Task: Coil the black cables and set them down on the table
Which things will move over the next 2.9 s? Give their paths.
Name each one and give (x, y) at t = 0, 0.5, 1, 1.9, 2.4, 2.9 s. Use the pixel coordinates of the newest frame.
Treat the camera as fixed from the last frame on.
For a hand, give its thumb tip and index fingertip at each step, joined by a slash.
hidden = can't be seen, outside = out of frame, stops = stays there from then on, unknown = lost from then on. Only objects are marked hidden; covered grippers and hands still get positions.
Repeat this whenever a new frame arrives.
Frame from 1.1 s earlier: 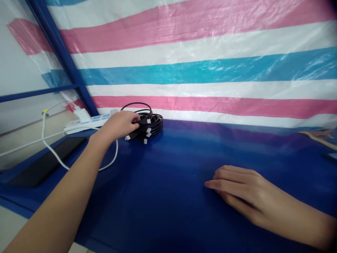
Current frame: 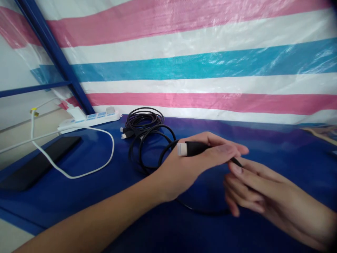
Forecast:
black HDMI cable: (165, 159) (210, 192) (199, 176) (217, 164) (230, 170) (237, 191)
left hand: (245, 150)/(242, 156) (230, 175)/(251, 168) (260, 250)/outside (221, 146)/(241, 191) (218, 165)/(211, 147) (232, 180)/(220, 196)
right hand: (232, 164)/(234, 184) (236, 164)/(229, 165) (264, 166)/(234, 134) unknown

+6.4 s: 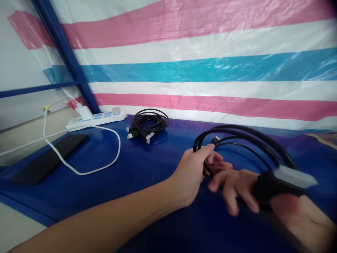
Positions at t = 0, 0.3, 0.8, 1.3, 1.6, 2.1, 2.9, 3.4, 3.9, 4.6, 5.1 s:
black HDMI cable: (245, 156) (241, 166) (229, 157) (224, 161) (225, 159) (228, 159) (219, 158) (224, 156) (223, 149) (221, 170) (225, 179)
left hand: (217, 142)/(209, 162) (238, 166)/(225, 173) (213, 140)/(216, 155) (237, 155)/(230, 163) (212, 138)/(208, 139) (220, 142)/(228, 162) (220, 158)/(226, 146) (225, 161)/(228, 163) (232, 168)/(242, 161) (239, 176)/(238, 183) (260, 187)/(241, 182)
right hand: (282, 193)/(253, 215) (262, 171)/(289, 218) (238, 161)/(232, 162) (227, 174)/(237, 183) (234, 164)/(226, 150) (239, 156)/(232, 156) (233, 161)/(244, 184) (239, 154)/(238, 160) (247, 146)/(235, 157) (229, 176)/(238, 190) (241, 172)/(231, 165)

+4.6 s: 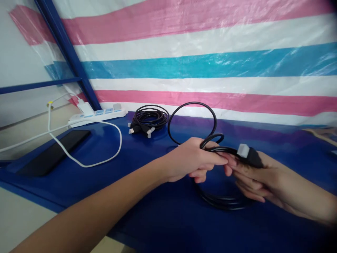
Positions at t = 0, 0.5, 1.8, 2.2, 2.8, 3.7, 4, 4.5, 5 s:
black HDMI cable: (219, 158) (222, 165) (259, 196) (243, 177) (262, 137) (235, 136) (240, 144) (241, 171) (230, 174)
left hand: (234, 162)/(233, 168) (252, 168)/(236, 166) (210, 146)/(214, 117) (199, 136)/(205, 134) (212, 130)/(203, 118) (256, 155)/(227, 179) (233, 140)/(222, 149) (251, 155)/(215, 164) (246, 159)/(210, 165)
right hand: (226, 164)/(234, 177) (237, 160)/(228, 154) (252, 184)/(239, 172) unknown

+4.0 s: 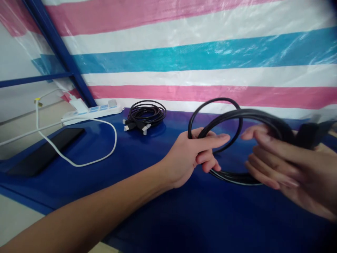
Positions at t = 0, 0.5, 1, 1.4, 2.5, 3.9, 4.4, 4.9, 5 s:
black HDMI cable: (240, 141) (240, 169) (228, 173) (224, 172) (227, 159) (239, 189) (253, 202) (247, 125) (246, 116)
left hand: (232, 135)/(219, 147) (253, 153)/(211, 163) (246, 158)/(205, 164) (246, 158)/(201, 161) (230, 140)/(209, 161) (230, 166)/(225, 152) (220, 169)/(222, 159) (200, 136)/(200, 116) (192, 139)/(196, 125)
right hand: (252, 136)/(245, 137) (233, 158)/(255, 174) (236, 159)/(228, 136) (234, 155)/(230, 133) (229, 142)/(239, 149) (229, 156)/(220, 142) (237, 155)/(249, 176) unknown

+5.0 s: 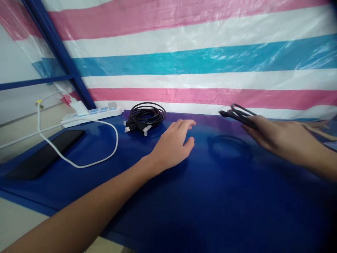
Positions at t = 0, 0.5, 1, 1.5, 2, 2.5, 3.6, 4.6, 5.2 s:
black HDMI cable: (241, 117) (250, 129) (251, 131) stops
black HDMI cable: hidden hidden (145, 116) (145, 116) (147, 116) (164, 109) (159, 139) (159, 135) (160, 135)
left hand: (193, 139)/(196, 126) (197, 155)/(199, 154) (197, 154)/(198, 153) (160, 119)/(165, 117) (129, 122)/(140, 119) (169, 119)/(161, 118) (200, 160)/(215, 115) (194, 114)/(217, 123) (205, 121)/(209, 124)
right hand: (244, 134)/(242, 127) (242, 124)/(246, 118) unknown

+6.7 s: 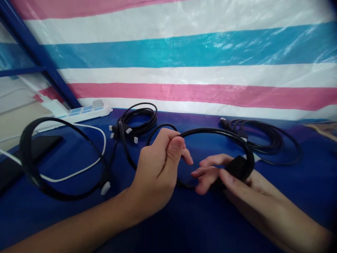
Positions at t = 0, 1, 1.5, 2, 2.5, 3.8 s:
black HDMI cable: (142, 158) (149, 158) (152, 153) (204, 160) (195, 166) (253, 149)
left hand: (180, 139)/(187, 148) (221, 177)/(251, 181) (230, 189)/(236, 162) (196, 144)/(176, 129) (234, 190)/(227, 185) (242, 204)/(226, 217)
right hand: (219, 165)/(205, 164) (213, 176)/(217, 181) (227, 165)/(244, 183) (237, 143)/(236, 160) (209, 166)/(221, 184) (267, 135)/(292, 160)

